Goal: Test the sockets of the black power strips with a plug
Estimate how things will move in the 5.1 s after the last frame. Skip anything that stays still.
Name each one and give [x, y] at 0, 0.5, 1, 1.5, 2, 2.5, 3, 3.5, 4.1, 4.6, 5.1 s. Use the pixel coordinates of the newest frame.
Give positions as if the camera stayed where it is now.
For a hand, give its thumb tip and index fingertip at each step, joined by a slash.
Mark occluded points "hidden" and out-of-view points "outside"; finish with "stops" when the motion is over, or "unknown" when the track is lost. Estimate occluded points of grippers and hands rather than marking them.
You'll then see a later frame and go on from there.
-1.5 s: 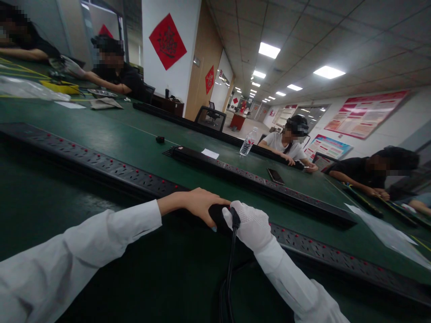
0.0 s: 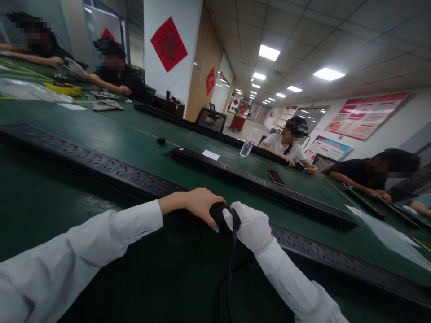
black plug with cord: [235, 219] [235, 219] [235, 218] [235, 219] [234, 219] [235, 219] [235, 219] [235, 219] [244, 218] [224, 203] [217, 210]
left hand: [217, 229]/[226, 206] [217, 229]/[230, 203] [216, 229]/[227, 204] [209, 227]/[217, 202] [210, 225]/[212, 206] [211, 225]/[211, 206] [210, 224]/[214, 203] [211, 225]/[213, 205] [209, 226]/[216, 203] [209, 226]/[212, 205] [208, 225]/[211, 205]
right hand: [228, 211]/[236, 213] [228, 211]/[235, 212] [228, 211]/[236, 212] [228, 211]/[235, 212] [228, 211]/[236, 213] [228, 211]/[235, 212] [228, 211]/[236, 212] [228, 211]/[235, 213] [235, 207]/[238, 206] [214, 199]/[223, 202] [213, 205]/[223, 205]

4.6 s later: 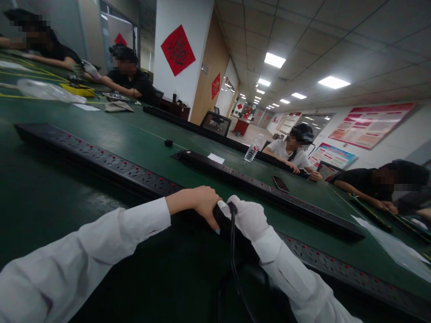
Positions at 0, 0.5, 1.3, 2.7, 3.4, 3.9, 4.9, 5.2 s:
black plug with cord: [232, 208] [225, 215] [229, 216] [272, 232] stops
long black power strip: [154, 184] [152, 184] [152, 183] [165, 189] stops
left hand: [219, 231]/[220, 209] [218, 230]/[219, 210] [197, 225]/[203, 201] [241, 238]/[241, 210] [241, 239]/[250, 213] stops
right hand: [223, 204]/[232, 207] [222, 210]/[231, 211] [273, 250]/[281, 233] [264, 234]/[267, 223] [259, 223]/[262, 224] stops

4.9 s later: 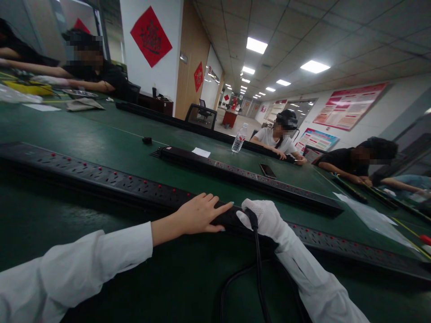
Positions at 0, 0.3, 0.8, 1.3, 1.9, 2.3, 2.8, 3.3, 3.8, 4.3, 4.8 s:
black plug with cord: [251, 218] [252, 218] [267, 216] [242, 211] [237, 215] stops
left hand: [224, 229]/[233, 204] [224, 229]/[232, 204] [224, 229]/[232, 204] [225, 229]/[230, 195] [225, 229]/[225, 194] [224, 226]/[220, 198] [219, 227]/[226, 195] stops
right hand: [241, 213]/[246, 212] [241, 213]/[246, 212] [255, 202]/[253, 206] [234, 204]/[238, 203] [227, 213]/[234, 207] stops

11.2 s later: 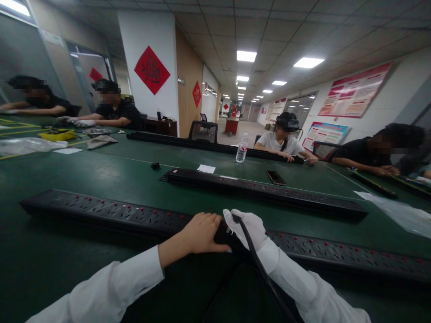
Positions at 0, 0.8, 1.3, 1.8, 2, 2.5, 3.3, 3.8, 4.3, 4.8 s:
black plug with cord: [236, 221] [226, 228] stops
left hand: [230, 249]/[220, 225] [229, 249]/[221, 223] [217, 245]/[225, 221] [217, 217]/[215, 220] [217, 217]/[211, 221] [217, 214]/[209, 222] stops
right hand: [228, 211]/[233, 221] [221, 225]/[225, 216] [222, 232]/[224, 226] [220, 236]/[223, 225] [220, 235]/[223, 225] stops

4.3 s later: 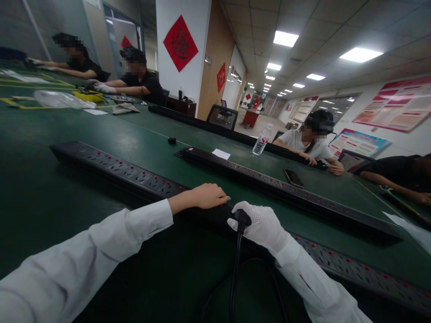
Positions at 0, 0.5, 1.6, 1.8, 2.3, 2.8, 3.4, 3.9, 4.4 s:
left hand: [230, 198]/[220, 204] [230, 199]/[220, 205] [228, 198]/[227, 198] [226, 198]/[229, 197] [226, 199]/[223, 201] [224, 198]/[225, 202] [225, 198]/[226, 203] [227, 196]/[232, 201] [225, 192]/[229, 195]

